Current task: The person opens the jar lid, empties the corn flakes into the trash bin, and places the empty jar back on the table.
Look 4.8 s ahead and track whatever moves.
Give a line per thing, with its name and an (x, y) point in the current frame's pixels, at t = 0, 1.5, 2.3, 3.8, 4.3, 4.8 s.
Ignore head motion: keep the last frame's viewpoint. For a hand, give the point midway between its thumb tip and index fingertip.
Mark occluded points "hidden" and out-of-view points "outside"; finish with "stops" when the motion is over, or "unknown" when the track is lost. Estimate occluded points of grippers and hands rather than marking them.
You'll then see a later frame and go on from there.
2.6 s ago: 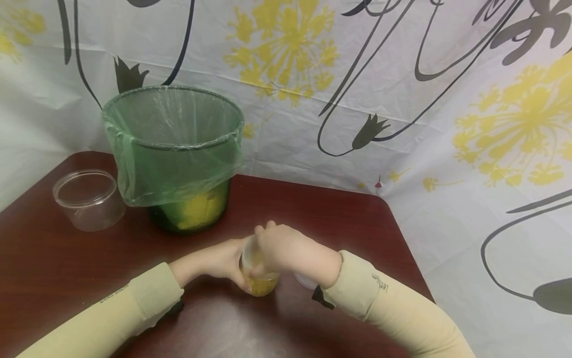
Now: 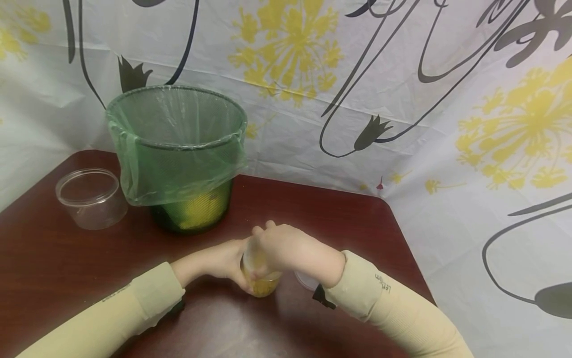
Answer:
round translucent plastic lid: (263, 254) (278, 230) (294, 214) (296, 230) stops
right hand: (262, 260) (281, 236) (296, 216) (294, 229) stops

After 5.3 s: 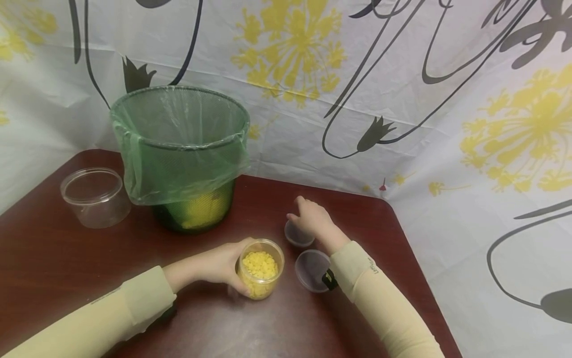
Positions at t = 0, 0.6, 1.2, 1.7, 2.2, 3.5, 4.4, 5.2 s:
clear plastic jar of corn flakes: (260, 268) (247, 276) (231, 262) (216, 244) (203, 226) (175, 179) (145, 131) (136, 77)
left hand: (263, 271) (250, 278) (233, 265) (218, 243) (207, 227) (177, 181) (145, 136) (124, 87)
right hand: (297, 210) (292, 190) (282, 172) (269, 148) (256, 135) (238, 140) (238, 138) (238, 135)

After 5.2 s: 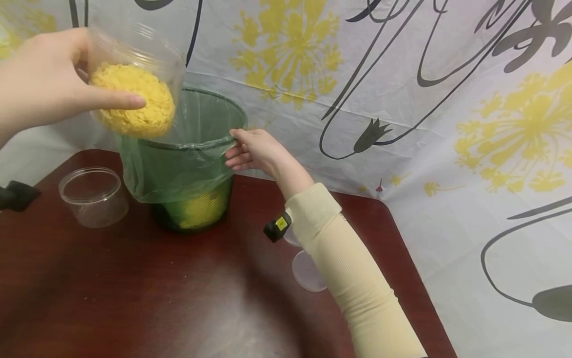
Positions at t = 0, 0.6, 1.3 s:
clear plastic jar of corn flakes: (136, 81) (139, 60) hidden
left hand: (124, 91) (131, 66) unknown

